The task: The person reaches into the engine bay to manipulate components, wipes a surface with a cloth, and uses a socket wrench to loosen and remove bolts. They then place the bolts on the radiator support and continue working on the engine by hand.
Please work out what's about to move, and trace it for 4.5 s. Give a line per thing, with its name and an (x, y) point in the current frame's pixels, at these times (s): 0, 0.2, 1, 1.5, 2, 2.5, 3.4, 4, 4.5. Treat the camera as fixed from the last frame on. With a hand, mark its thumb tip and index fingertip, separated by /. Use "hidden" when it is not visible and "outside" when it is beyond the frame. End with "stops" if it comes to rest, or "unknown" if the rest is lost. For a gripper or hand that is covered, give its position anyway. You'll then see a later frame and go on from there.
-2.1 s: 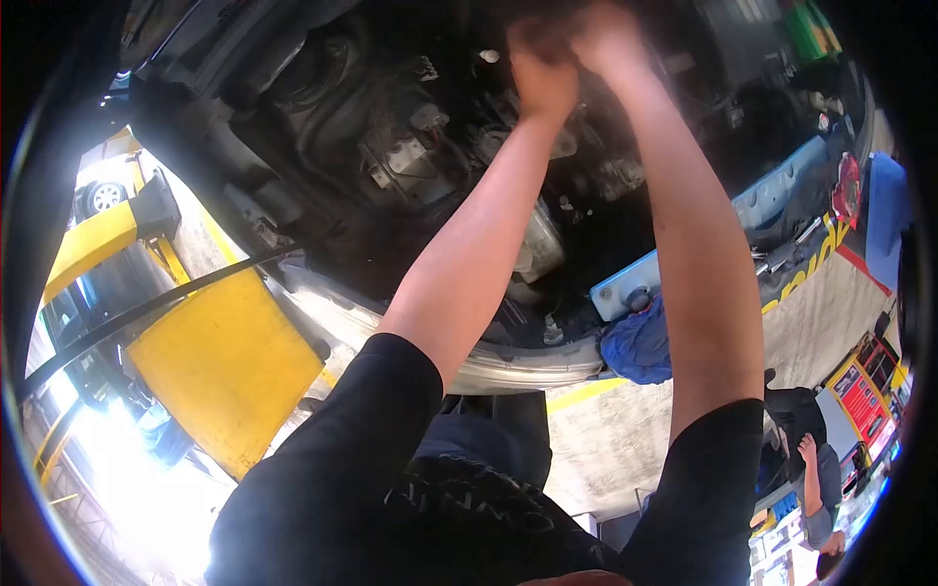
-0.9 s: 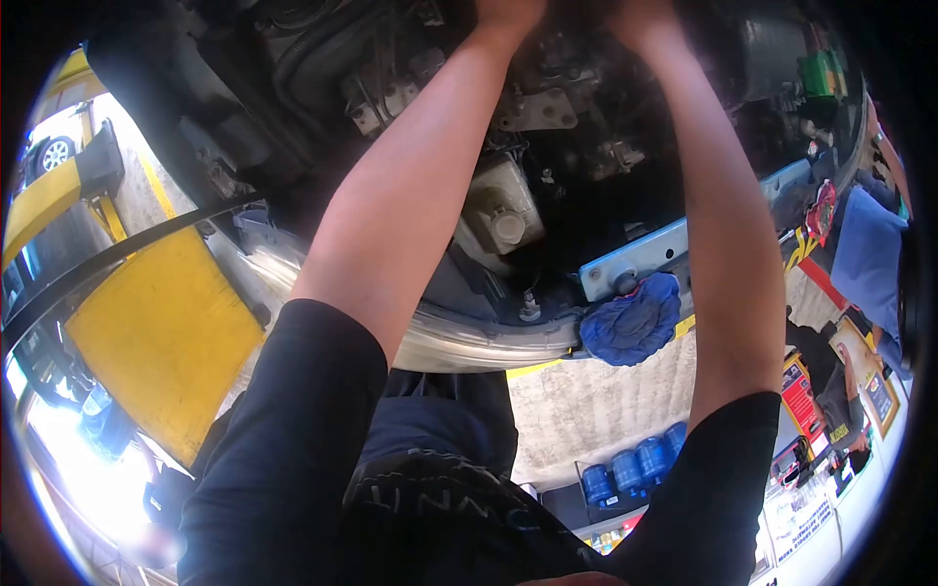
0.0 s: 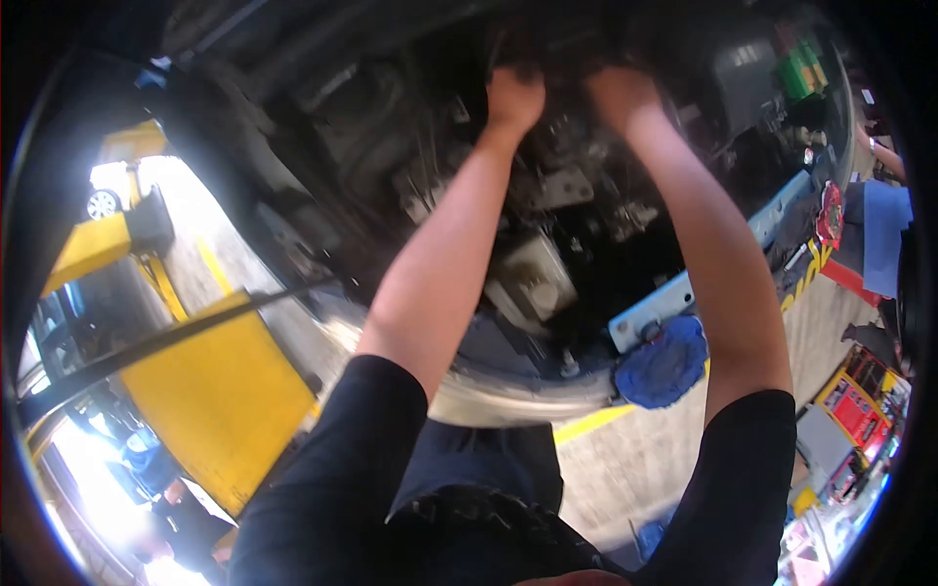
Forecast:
left hand: (536, 67)/(537, 69) (538, 67)/(532, 65) (521, 80)/(520, 69) (530, 211)/(531, 183) (474, 345)/(488, 327) (474, 345)/(484, 331) (586, 120)/(585, 112) (605, 85)/(585, 60) (598, 84)/(587, 63)
right hand: (599, 88)/(598, 92) (595, 93)/(596, 99) (597, 88)/(594, 93) (592, 90)/(585, 84) (595, 90)/(588, 89) (596, 91)/(593, 92) (674, 281)/(679, 285) (681, 347)/(683, 352) (682, 348)/(684, 353)

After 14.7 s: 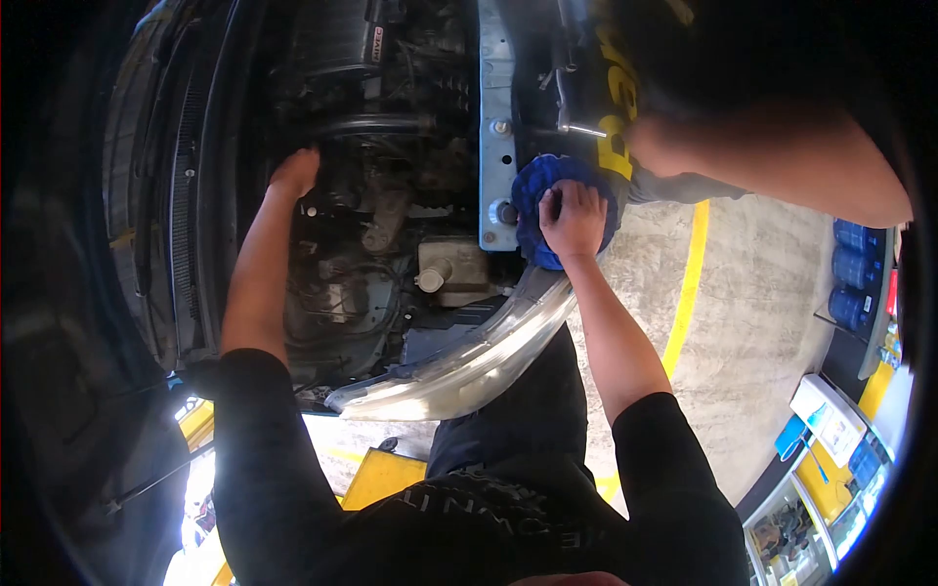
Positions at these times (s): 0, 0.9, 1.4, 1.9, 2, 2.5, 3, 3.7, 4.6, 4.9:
chrome ratchet socket wrench: (563, 111) (563, 111) (563, 111) (562, 118) (560, 112) (555, 92) (534, 164) (510, 313) (319, 241) (284, 165)
left hand: (305, 169)/(310, 156) (392, 281)/(381, 259) (489, 331)/(475, 307) (467, 315)/(455, 293) (478, 299)/(467, 279) (538, 204)/(538, 189) (501, 162)/(517, 176) (490, 278)/(512, 286) (327, 253)/(336, 240) (349, 354)/(338, 348)
right hand: (550, 193)/(559, 194) (542, 141)/(527, 129) (572, 108)/(550, 106) (580, 110)/(552, 104) (582, 109)/(554, 99) (555, 85)/(559, 83) (531, 157)/(544, 164) (507, 326)/(521, 323) (326, 239)/(324, 209) (294, 163)/(282, 146)

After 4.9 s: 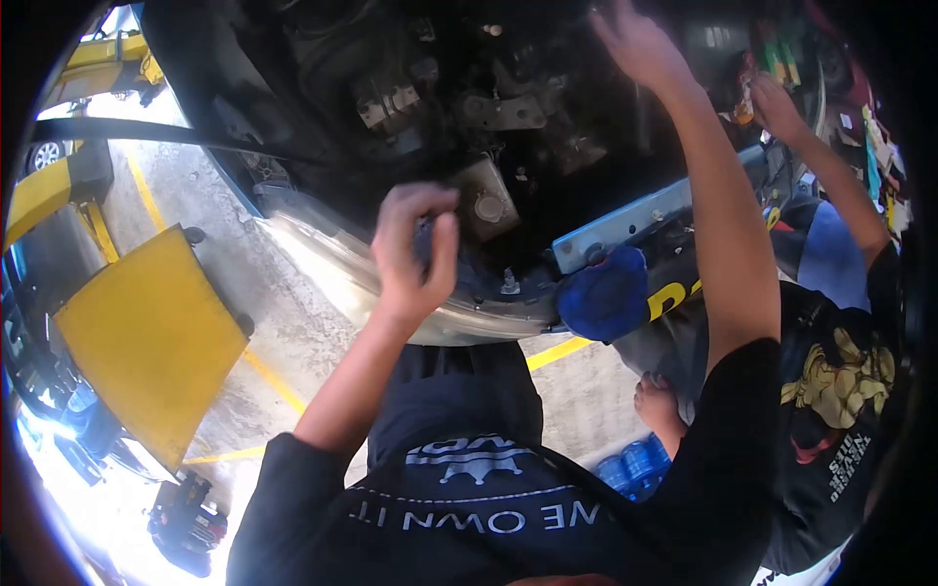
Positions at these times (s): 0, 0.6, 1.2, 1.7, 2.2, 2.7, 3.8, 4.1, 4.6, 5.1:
chrome ratchet socket wrench: (604, 15) (563, 13) (554, 16) (557, 14) (567, 11) hidden (566, 7) stops
left hand: (439, 212)/(444, 194) (364, 237)/(351, 227) (366, 231)/(357, 221) unknown
right hand: (600, 24)/(611, 4) (573, 12)/outside (557, 8)/outside (556, 9)/outside (603, 19)/outside (572, 11)/outside (559, 5)/outside (560, 13)/outside (558, 5)/outside (554, 5)/outside

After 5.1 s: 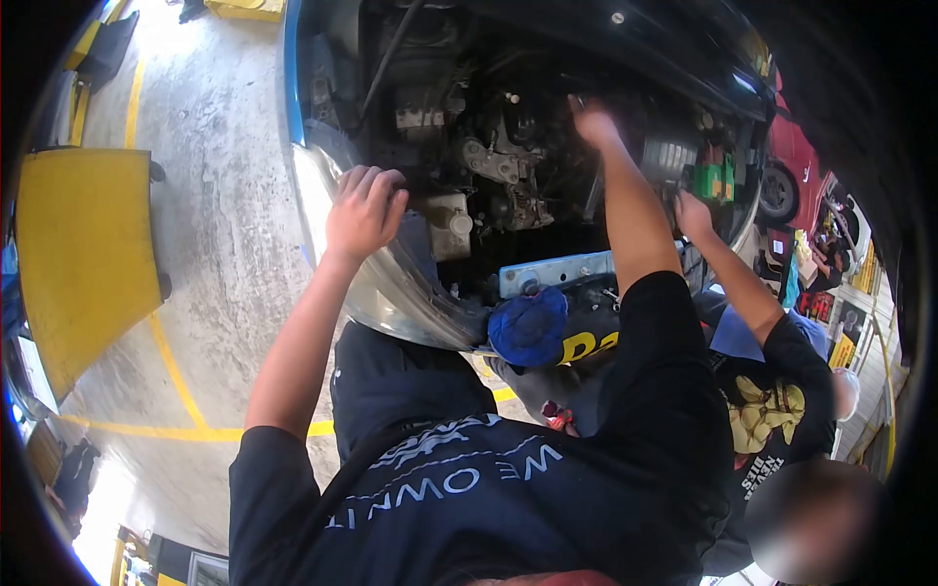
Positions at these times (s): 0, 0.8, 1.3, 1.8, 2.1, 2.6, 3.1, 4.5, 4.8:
chrome ratchet socket wrench: (577, 103) (586, 108) (528, 302) (542, 331) (554, 329) stops
left hand: (402, 190)/(399, 178) (403, 192)/(399, 183) (406, 194)/(405, 184) (413, 192)/(410, 184) (411, 191)/(409, 181) (412, 189)/(409, 181) (406, 191)/(405, 182) (409, 253)/(414, 249) (419, 280)/(422, 273)
right hand: (565, 97)/(590, 96) (575, 105)/(591, 106) (519, 294)/(525, 292) (534, 334)/(539, 322) (543, 336)/(557, 319) (554, 321)/(564, 312) stops

